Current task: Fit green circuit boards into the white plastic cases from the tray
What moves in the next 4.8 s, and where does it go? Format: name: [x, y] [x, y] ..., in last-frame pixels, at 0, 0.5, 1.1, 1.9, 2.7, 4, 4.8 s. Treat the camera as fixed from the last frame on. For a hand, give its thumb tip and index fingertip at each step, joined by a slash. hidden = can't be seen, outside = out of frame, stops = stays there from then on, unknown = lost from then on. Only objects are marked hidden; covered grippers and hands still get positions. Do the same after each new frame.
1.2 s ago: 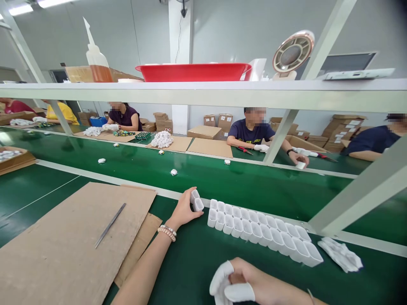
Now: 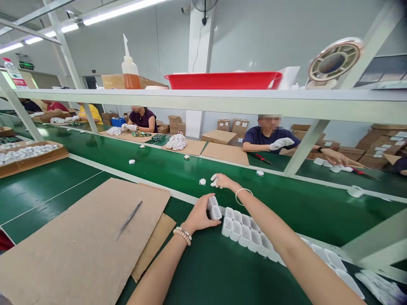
white plastic case: [212, 203] [214, 203] [266, 220] [264, 225] [270, 229] [308, 254] [294, 247]
white plastic case: [216, 213] [217, 214] [268, 247] [267, 246] [273, 252] [316, 301] [298, 286]
green circuit board with white cover: [202, 181] [217, 184] hidden [360, 231] [357, 237] outside outside
left hand: [221, 224]/[215, 195] [221, 225]/[214, 194] [246, 240]/[284, 212] [244, 237]/[284, 212] [244, 241]/[293, 217] [280, 289]/[320, 234] [262, 275]/[309, 232]
right hand: [210, 182]/[210, 180] [210, 179]/[211, 176] [310, 245]/[302, 216] [292, 242]/[282, 220] [298, 249]/[284, 237] [310, 273]/[273, 207] [291, 253]/[270, 202]

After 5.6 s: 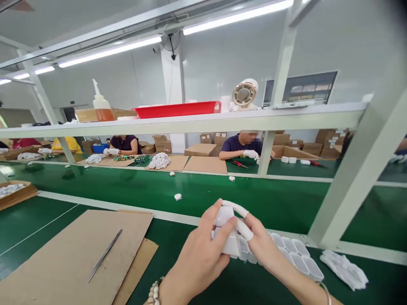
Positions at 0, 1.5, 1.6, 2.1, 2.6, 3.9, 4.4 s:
white plastic case: [224, 217] hidden hidden [338, 222] stops
white plastic case: [229, 243] [126, 222] [131, 227] [179, 243] [194, 249] [202, 237] [204, 232]
green circuit board with white cover: [178, 197] [197, 201] [196, 198] [217, 235] [235, 254] [223, 243] [223, 238]
left hand: [217, 246]/[236, 219] [128, 232]/[131, 200] [132, 239]/[138, 207] [177, 258]/[185, 224] [185, 238]/[202, 247] [204, 217]/[204, 237] [207, 211]/[206, 232]
right hand: [230, 217]/[222, 205] [192, 201]/[193, 198] [192, 200]/[192, 197] [222, 255]/[218, 219] [247, 271]/[244, 244] [236, 258]/[223, 230] [235, 252]/[228, 229]

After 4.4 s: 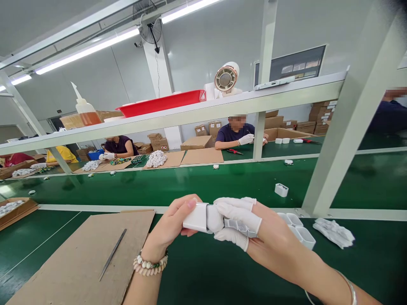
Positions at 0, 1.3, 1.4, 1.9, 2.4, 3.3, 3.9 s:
white plastic case: [196, 217] [196, 213] [198, 215] [204, 213] [202, 214] [217, 243] [207, 220]
green circuit board with white cover: [214, 219] [206, 215] [208, 217] [215, 215] [212, 216] [214, 220] [216, 222]
left hand: [197, 197]/[200, 217] [199, 193]/[204, 209] [201, 194]/[202, 211] [205, 195]/[204, 214] [204, 194]/[206, 211] [227, 220]/[219, 240] [209, 200]/[209, 222]
right hand: [225, 230]/[217, 210] [215, 224]/[208, 207] [216, 222]/[211, 205] [221, 213]/[212, 199] [217, 217]/[212, 189] [225, 271]/[200, 196] [222, 256]/[207, 193]

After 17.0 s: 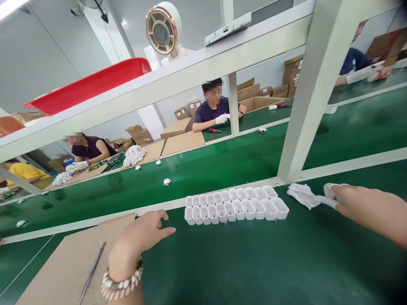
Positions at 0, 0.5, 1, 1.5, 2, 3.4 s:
white plastic case: [189, 216] [189, 216] [184, 227] [181, 226] [174, 231] [180, 242]
green circuit board with white cover: [167, 181] [167, 181] [167, 181] [180, 182] [169, 233] [172, 245]
left hand: [173, 227]/[166, 221] [190, 228]/[192, 220] [184, 234]/[187, 234] [181, 235]/[177, 218] [176, 237]/[167, 224] [187, 248]/[177, 231]
right hand: [340, 198]/[333, 199] [339, 195]/[332, 195] [227, 188]/[224, 188] [180, 183]/[181, 179] [189, 229]/[181, 209] [199, 231]/[197, 235]

